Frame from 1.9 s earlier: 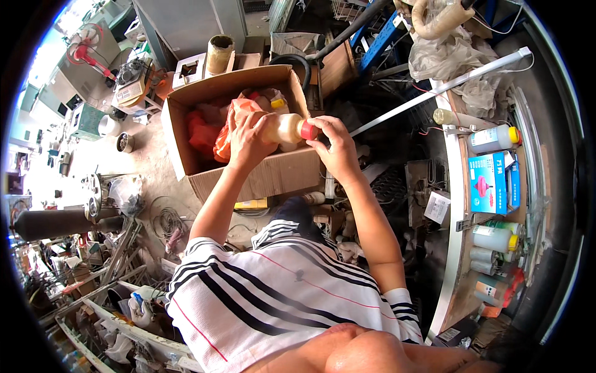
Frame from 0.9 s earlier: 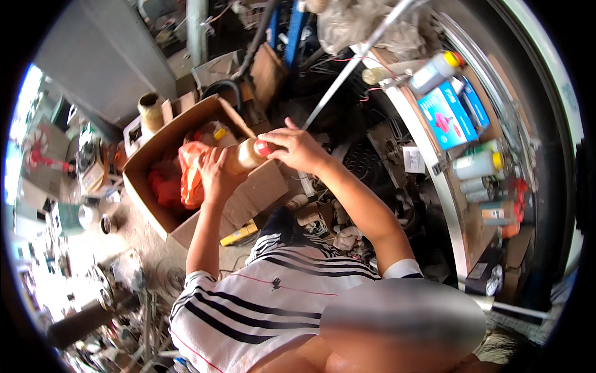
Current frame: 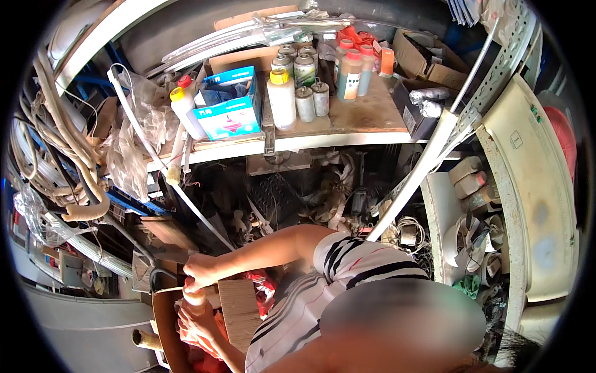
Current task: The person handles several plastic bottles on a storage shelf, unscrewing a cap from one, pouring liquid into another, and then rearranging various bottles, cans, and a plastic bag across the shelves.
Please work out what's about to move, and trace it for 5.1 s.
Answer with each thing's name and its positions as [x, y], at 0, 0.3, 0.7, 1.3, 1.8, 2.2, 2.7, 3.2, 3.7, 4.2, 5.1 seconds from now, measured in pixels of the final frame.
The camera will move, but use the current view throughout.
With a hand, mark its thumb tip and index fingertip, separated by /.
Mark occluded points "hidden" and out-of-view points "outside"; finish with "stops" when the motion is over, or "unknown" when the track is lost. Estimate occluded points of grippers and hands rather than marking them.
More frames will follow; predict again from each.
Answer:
beige plastic bottle: [195, 300] [194, 304] [199, 300] [198, 300] [190, 309] [189, 330] hidden hidden hidden hidden hidden
red bottle cap: [191, 283] [192, 289] [199, 282] [196, 286] [180, 293] [176, 328] hidden hidden hidden hidden hidden
large open cardboard box: [205, 326] [205, 326] [205, 326] [205, 326] [205, 326] [205, 326] [205, 326] [205, 326] [205, 326] [259, 314] [267, 317]
left hand: [204, 301]/[183, 300] [205, 304]/[183, 300] [207, 298]/[187, 297] [208, 296]/[187, 296] [209, 307]/[189, 307] [199, 318]/[187, 328] [184, 291]/[169, 297] [243, 145]/[230, 132] [230, 155]/[220, 145] [256, 302]/[248, 298] [275, 304]/[252, 302]
right hand: [192, 291]/[197, 276] [201, 292]/[184, 289] [198, 286]/[200, 274] [210, 289]/[197, 285] [230, 274]/[200, 258] [290, 244]/[278, 225] [319, 245]/[316, 224] [346, 245]/[352, 227] [347, 245]/[352, 229] [338, 240]/[335, 225] [343, 238]/[338, 224]

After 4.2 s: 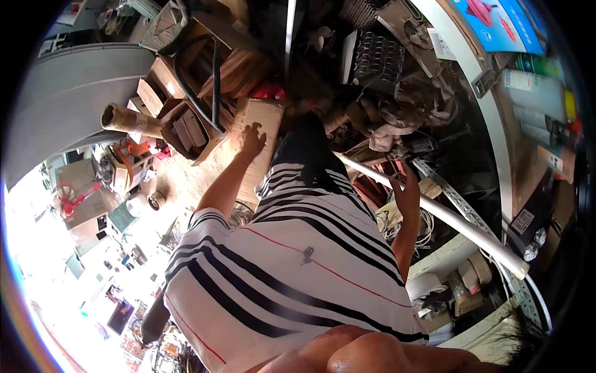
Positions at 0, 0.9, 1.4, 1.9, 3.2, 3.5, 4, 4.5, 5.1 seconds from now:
large open cardboard box: [255, 145] [257, 145] [259, 148] [261, 150] [221, 179] [190, 161] [184, 74] [177, 61] [160, 43]
left hand: [264, 134]/[259, 123] [276, 143]/[258, 124] [271, 146]/[258, 124] [266, 146]/[254, 124] [177, 171]/[180, 144] [142, 147]/[148, 112] [141, 31]/[155, 4] [237, 78]/[208, 53] [181, 66]/[169, 55]
right hand: [391, 178]/[402, 163] [396, 185]/[406, 168] [395, 187]/[404, 170] [397, 193]/[406, 176] [283, 161]/[281, 131] [268, 142]/[268, 109] [275, 55]/[283, 34] [260, 30]/[272, 6] [311, 66]/[322, 41]

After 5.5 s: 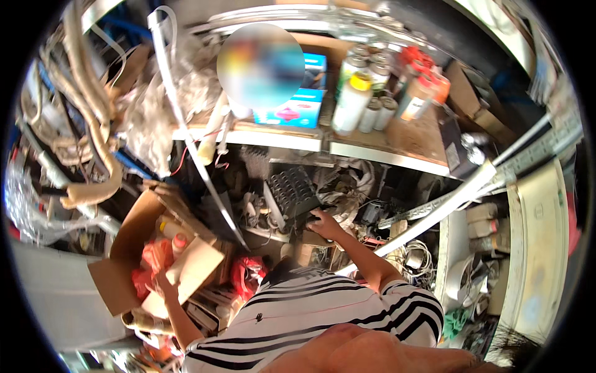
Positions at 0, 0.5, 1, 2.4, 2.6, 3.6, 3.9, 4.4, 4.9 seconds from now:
large open cardboard box: [163, 256] [172, 217] stops
small orange and white carton: [441, 90] [441, 90] [441, 90] [432, 99] [442, 82] [463, 88] [494, 88] [485, 97] [487, 100]
left hand: [177, 284]/[159, 267] [249, 196]/[249, 176] [411, 163]/[420, 154] [396, 160]/[402, 141] [395, 161]/[403, 142] [399, 158]/[406, 139] stops
right hand: [308, 226]/[312, 210] [336, 237]/[342, 225] [398, 230]/[406, 220] [429, 85]/[433, 79] [440, 79]/[446, 71] [468, 89]/[469, 87] [493, 89]/[506, 92] [485, 106]/[493, 94] [422, 80]/[428, 78]

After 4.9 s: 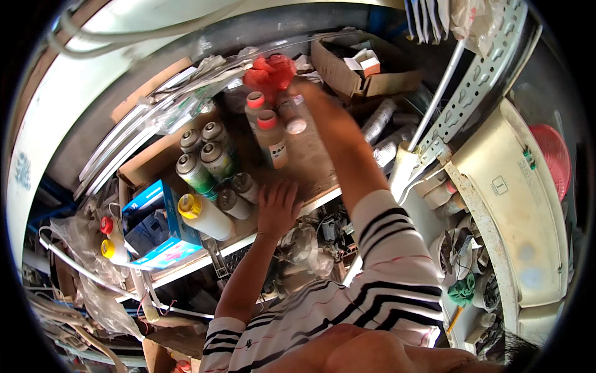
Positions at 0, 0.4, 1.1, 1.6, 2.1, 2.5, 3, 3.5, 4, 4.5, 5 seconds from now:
red plastic bag: [270, 74] [270, 74] [270, 74] [270, 74] [269, 76] [271, 68] [298, 63] [315, 83] [268, 294] outside outside
left hand: [299, 203]/[294, 184] [299, 204]/[292, 185] [298, 202]/[293, 182] [300, 204]/[293, 183] [301, 205]/[292, 186] [300, 206]/[292, 187] [301, 201]/[293, 182] [309, 198]/[294, 172] [253, 315]/[240, 292] outside outside
right hand: [284, 93]/[291, 83] [280, 111]/[290, 100] [287, 129]/[292, 106] [315, 100]/[318, 82] [280, 88]/[286, 74] [293, 63]/[298, 65] [327, 42]/[331, 40] [381, 88]/[382, 78] [308, 313]/[318, 313] outside [279, 315]/[262, 312]

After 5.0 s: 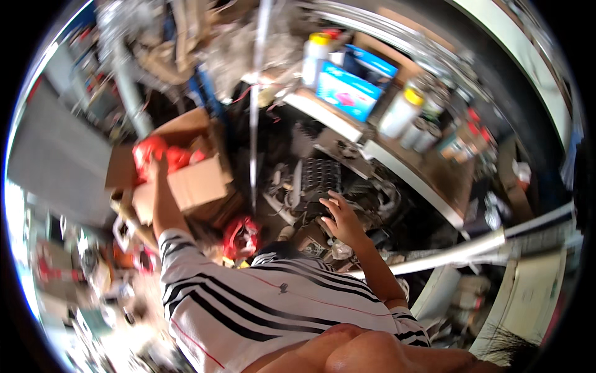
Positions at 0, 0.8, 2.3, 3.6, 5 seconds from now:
red plastic bag: [150, 155] [179, 135] stops
clear plastic wrapper: hidden [488, 167] [311, 175] hidden hidden
left hand: [162, 152]/[151, 149] [213, 96]/[200, 91] [291, 183]/[304, 176] [417, 174]/[427, 171] [400, 179]/[410, 169]
right hand: [324, 219]/[322, 201] [448, 211]/[454, 201] [345, 219]/[347, 203] [504, 194]/[509, 183] [480, 135]/[481, 134]

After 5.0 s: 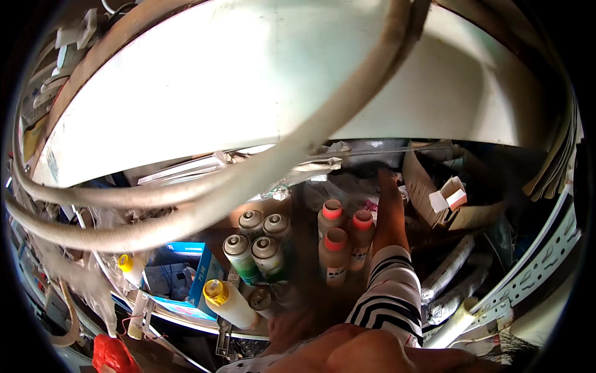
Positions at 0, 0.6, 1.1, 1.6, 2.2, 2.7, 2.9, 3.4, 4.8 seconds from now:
small orange and white carton: [451, 195] [451, 195] [451, 195] [451, 195] [451, 195] [451, 195] [451, 195] [451, 195] [429, 216]
silver cylindrical capacitor: hidden [390, 163] [384, 168] [418, 231] [384, 326] [389, 329] [389, 331] [337, 331] [294, 342]
left hand: [307, 330]/[309, 316] [306, 323]/[307, 316] [310, 318]/[311, 310] [314, 321]/[315, 311] [352, 333]/[369, 318] [358, 339]/[375, 322] [358, 340]/[374, 324] [325, 328]/[327, 309] [281, 348]/[274, 321]
right hand: [379, 177]/[379, 174] [379, 173]/[379, 168] [392, 170]/[386, 156] [423, 255]/[435, 225] [368, 347]/[403, 336] [371, 349]/[402, 341] [370, 350]/[401, 343] [338, 350]/[356, 332] [433, 231]/[452, 198]

